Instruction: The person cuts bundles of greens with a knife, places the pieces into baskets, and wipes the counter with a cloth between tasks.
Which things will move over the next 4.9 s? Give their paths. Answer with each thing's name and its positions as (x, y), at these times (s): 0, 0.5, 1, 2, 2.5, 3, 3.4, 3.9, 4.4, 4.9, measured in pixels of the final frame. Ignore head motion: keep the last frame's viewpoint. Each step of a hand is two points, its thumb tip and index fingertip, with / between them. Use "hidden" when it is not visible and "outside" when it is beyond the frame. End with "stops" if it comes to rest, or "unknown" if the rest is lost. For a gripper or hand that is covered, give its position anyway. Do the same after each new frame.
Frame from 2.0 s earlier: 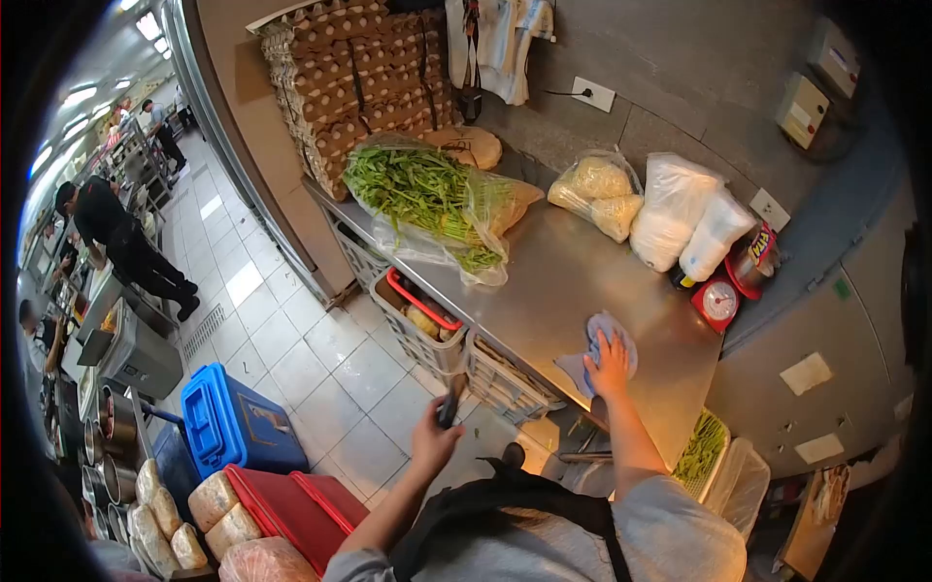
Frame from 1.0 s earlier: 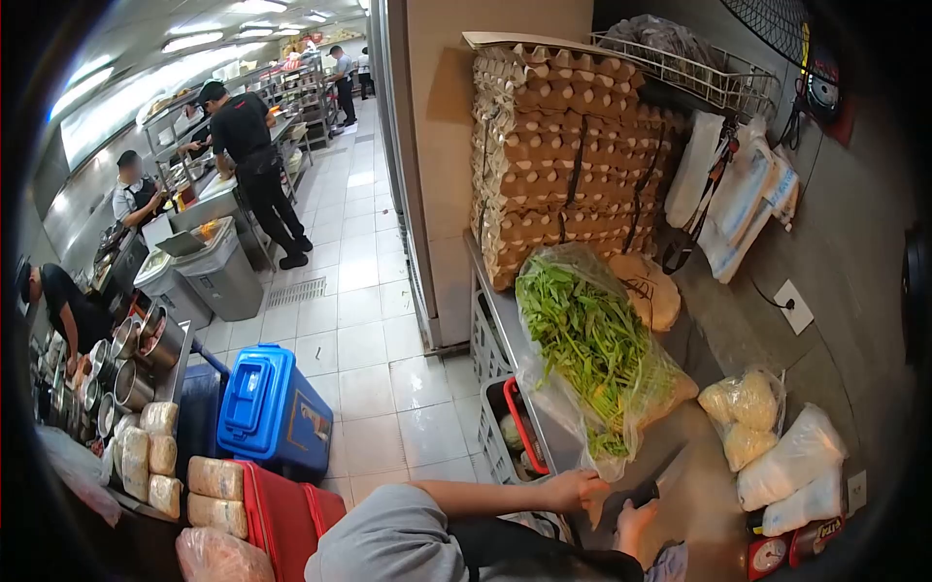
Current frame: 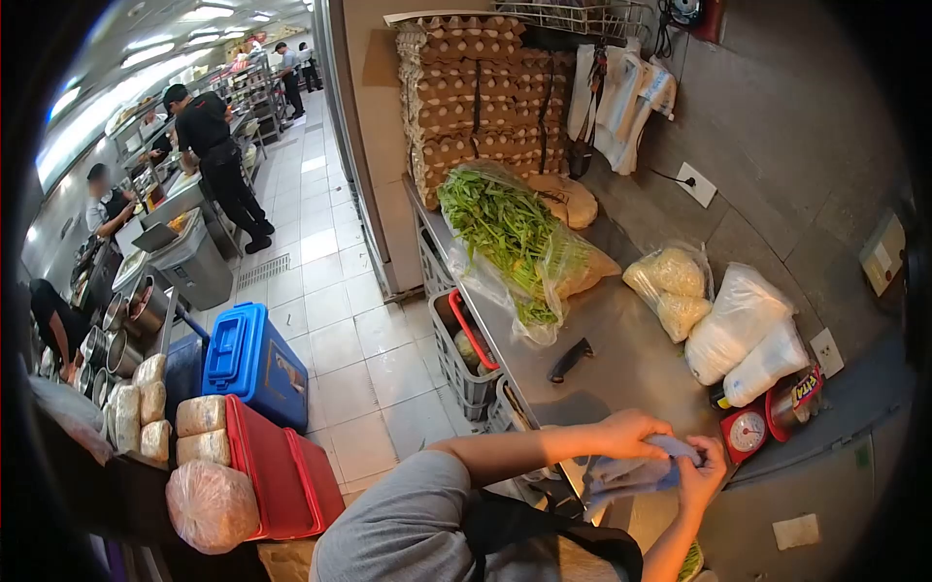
pale blue cloth: (641, 469) (639, 478) (637, 508) (668, 460) (637, 441) (552, 224) stops
large bundle of leafy greens: (502, 233) (502, 233) (502, 233) (502, 233) (502, 233) (502, 233) (502, 233) (520, 226) (518, 218) (511, 234)
left hand: (657, 461)/(667, 442) (637, 443)/(658, 440) (596, 461)/(616, 438) (554, 458)/(563, 462) (558, 478)/(566, 481) (478, 307)/(482, 298) (532, 255)/(540, 242) (534, 254)/(559, 224) (541, 223)/(549, 219) (541, 265)/(545, 257)
right hand: (681, 458)/(690, 438) (665, 494)/(683, 492) (718, 524)/(730, 513) (635, 558)/(636, 556) (621, 537)/(617, 536) (513, 293)/(510, 285) (595, 283)/(600, 275) (555, 261)/(570, 227) (552, 249)/(565, 225) (549, 254)/(563, 231)

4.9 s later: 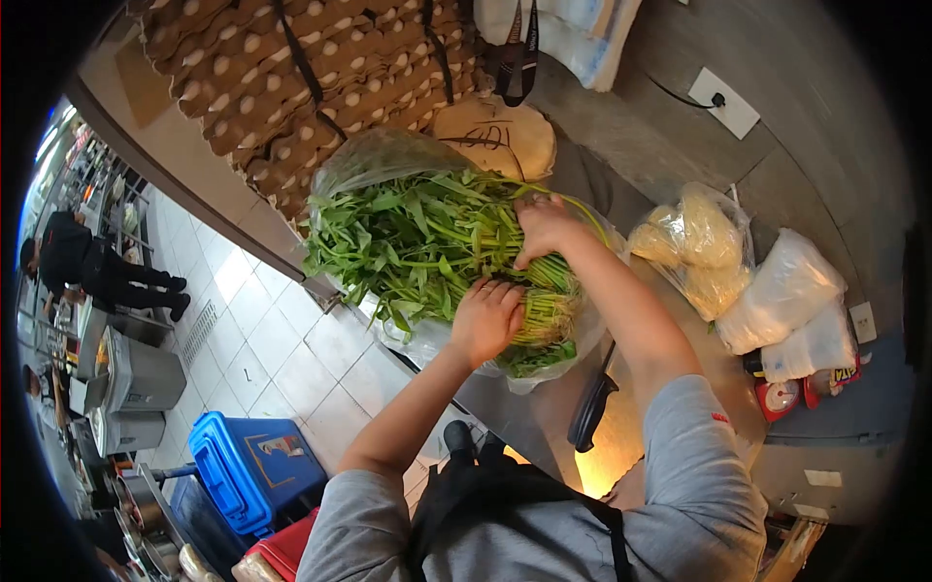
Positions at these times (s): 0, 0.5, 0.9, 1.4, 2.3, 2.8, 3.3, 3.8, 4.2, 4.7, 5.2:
large bundle of leafy greens: (444, 233) (445, 236) (454, 225) (436, 265) (442, 269) (430, 281) (433, 278) (458, 290) (483, 297) (664, 360) (759, 466)
left hand: (520, 308)/(521, 290) (516, 332)/(520, 311) (515, 289)/(498, 262) (462, 279)/(475, 261) (447, 291)/(459, 268) (441, 297)/(457, 270) (444, 278)/(464, 253) (409, 294)/(439, 268) (502, 336)/(539, 306) (684, 436)/(703, 398) (751, 543)/(763, 524)
right hand: (522, 269)/(527, 211) (524, 254)/(530, 203) (547, 257)/(536, 222) (522, 260)/(519, 242) (508, 237)/(525, 231) (456, 268)/(469, 238) (474, 225)/(464, 235) (545, 251)/(539, 249) (538, 400)/(555, 291) (709, 497)/(747, 425) (747, 554)/(793, 510)

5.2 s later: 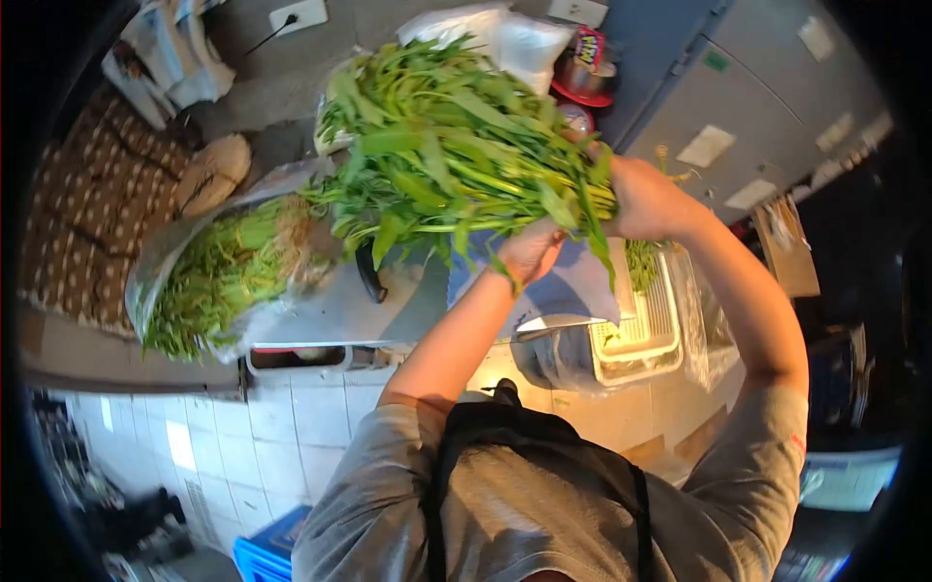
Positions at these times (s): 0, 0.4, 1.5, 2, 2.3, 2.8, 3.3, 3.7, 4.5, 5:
black-handled kitchen knife: (367, 265) (367, 265) (367, 265) (367, 265) (367, 265) (367, 265) (362, 240) (379, 237) (663, 272) (611, 218)
large bundle of leafy greens: (466, 153) (493, 240) (633, 97) (565, 102) (511, 237) (514, 254) (518, 237) (518, 237) (561, 241) (542, 237)
small bunch of leafy stalks: hidden (374, 214) (316, 57) (496, 226) hidden hidden hidden hidden hidden hidden
left hand: (573, 212)/(580, 191) (560, 328)/(554, 325) (324, 71)/(320, 76) (539, 226)/(553, 219) (562, 260)/(580, 255) (578, 319)/(586, 320) (469, 370)/(467, 365) (479, 377)/(468, 366) (582, 290)/(597, 220) (575, 283)/(573, 228)
right hand: (594, 227)/(571, 140) (594, 268)/(571, 233) (671, 207)/(676, 167) (633, 197)/(636, 147) (607, 275)/(598, 240) (609, 253)/(582, 221) (363, 275)/(371, 258) (375, 266)/(387, 245) (666, 315)/(678, 303) (635, 272)/(645, 247)

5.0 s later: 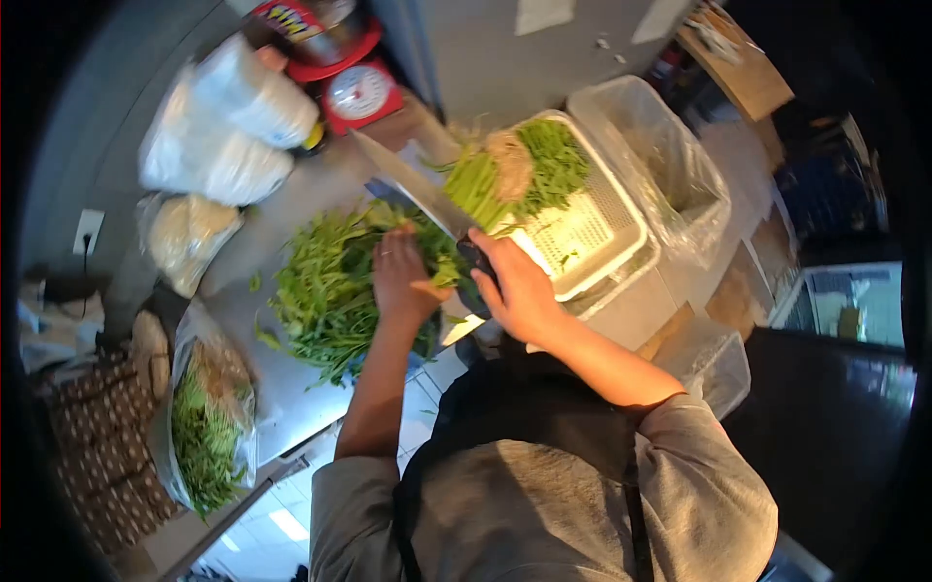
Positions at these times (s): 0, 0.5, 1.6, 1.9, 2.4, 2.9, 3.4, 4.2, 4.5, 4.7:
black-handled kitchen knife: (430, 204) (356, 192) (378, 193) (378, 193) (378, 193) (378, 193) (370, 195) (430, 274) (429, 288) (412, 267)
large bundle of leafy greens: (376, 269) (370, 267) (400, 250) (396, 255) (387, 264) (394, 261) (376, 284) (357, 289) (350, 292) (342, 292)
white perforated plastic basket: (565, 204) (565, 204) (614, 224) (680, 207) (649, 149) stops
left hand: (446, 288)/(405, 232) (447, 289)/(409, 228) (437, 292)/(422, 227) (441, 294)/(417, 227) (441, 292)/(414, 221) (445, 290)/(413, 226) (420, 315)/(378, 233) (409, 305)/(371, 244) stops
right hand: (481, 276)/(478, 235) (394, 187)/(384, 177) (668, 276)/(656, 266) (737, 269)/(726, 262) (687, 194)/(685, 196) (692, 170)/(697, 168) (397, 186)/(391, 180) (472, 354)/(454, 308) (477, 371)/(452, 329) (443, 335)/(423, 294)

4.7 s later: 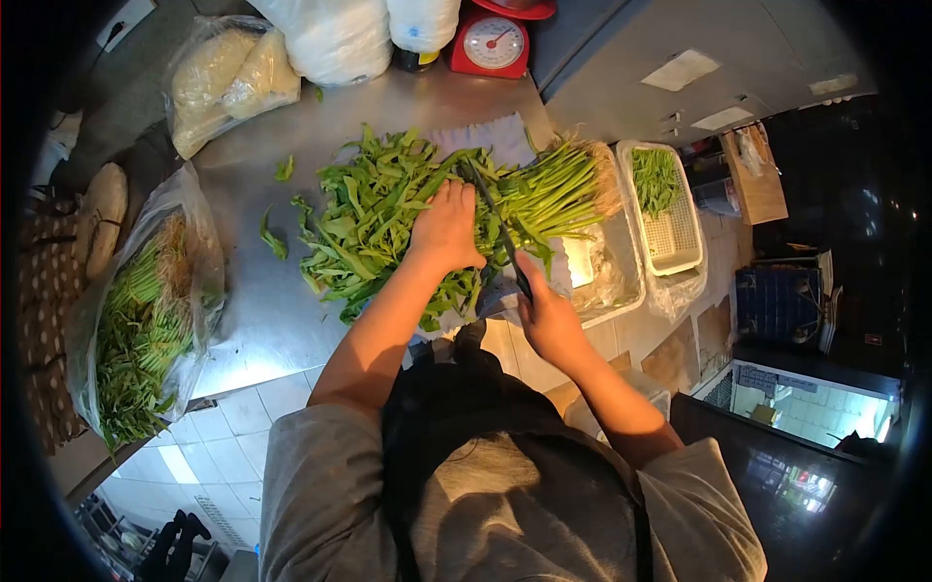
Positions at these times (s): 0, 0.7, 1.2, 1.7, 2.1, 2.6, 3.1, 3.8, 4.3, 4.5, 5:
black-handled kitchen knife: (498, 226) (487, 204) (599, 196) (519, 182) (519, 182) (519, 182) (519, 182) (519, 182) (519, 182) (519, 182) (514, 173)
large bundle of leafy greens: (430, 218) (418, 228) (400, 226) (398, 222) (376, 218) (463, 228) (713, 228) (651, 209) (660, 207) stops
bunch of cut stem ends with roots: hidden (560, 191) (607, 189) (586, 207) stops
left hand: (479, 258)/(467, 188) (478, 257)/(468, 188) (477, 256)/(470, 187) (470, 258)/(473, 187) (426, 227)/(393, 148) (564, 265)/(491, 196) (739, 241)/(727, 196) (656, 203)/(649, 188) (669, 212)/(672, 193) (635, 234)/(632, 228) (289, 239)/(251, 249)
right hand: (522, 301)/(522, 254) (508, 273)/(513, 234) (609, 250)/(618, 214) (529, 246)/(537, 212) (431, 296)/(464, 210) (572, 331)/(586, 203) (719, 245)/(721, 215) (671, 212)/(674, 192) (685, 214)/(689, 195) (677, 203)/(675, 194) (540, 215)/(541, 180)

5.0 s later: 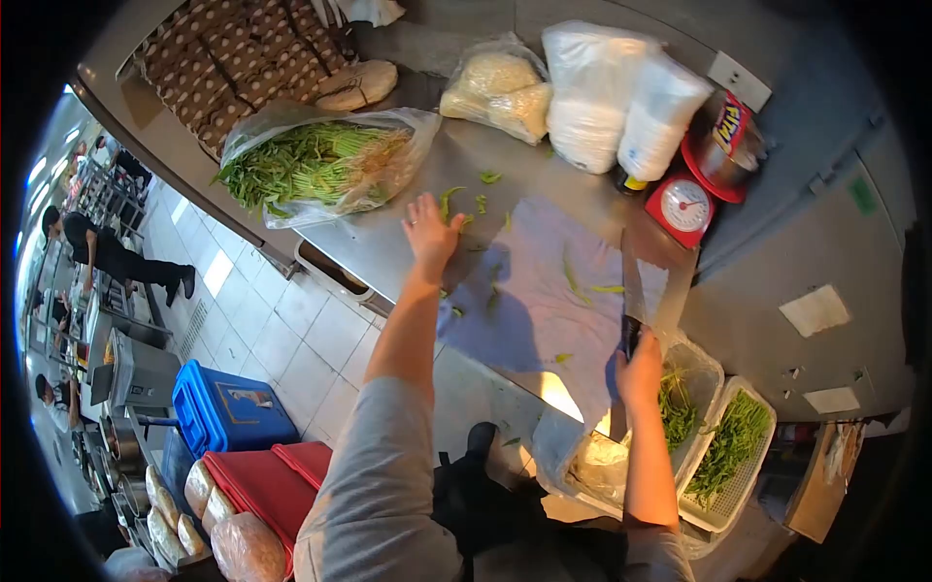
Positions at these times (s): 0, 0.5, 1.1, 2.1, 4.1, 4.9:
black-handled kitchen knife: (631, 308) (699, 387) (696, 432) (694, 466) (681, 379) (730, 422)
pale blue cloth: (546, 298) (546, 298) (531, 268) (709, 442) (513, 258) (389, 205)
left hand: (455, 215)/(429, 196) (478, 286)/(445, 248) (489, 173)/(481, 146) (708, 433)/(706, 414) (535, 298)/(537, 280) (394, 215)/(382, 203)
right hand: (624, 351)/(645, 324) (678, 431)/(704, 411) (678, 462)/(700, 445) (675, 474)/(682, 475) (629, 402)/(648, 400) (686, 439)/(702, 435)

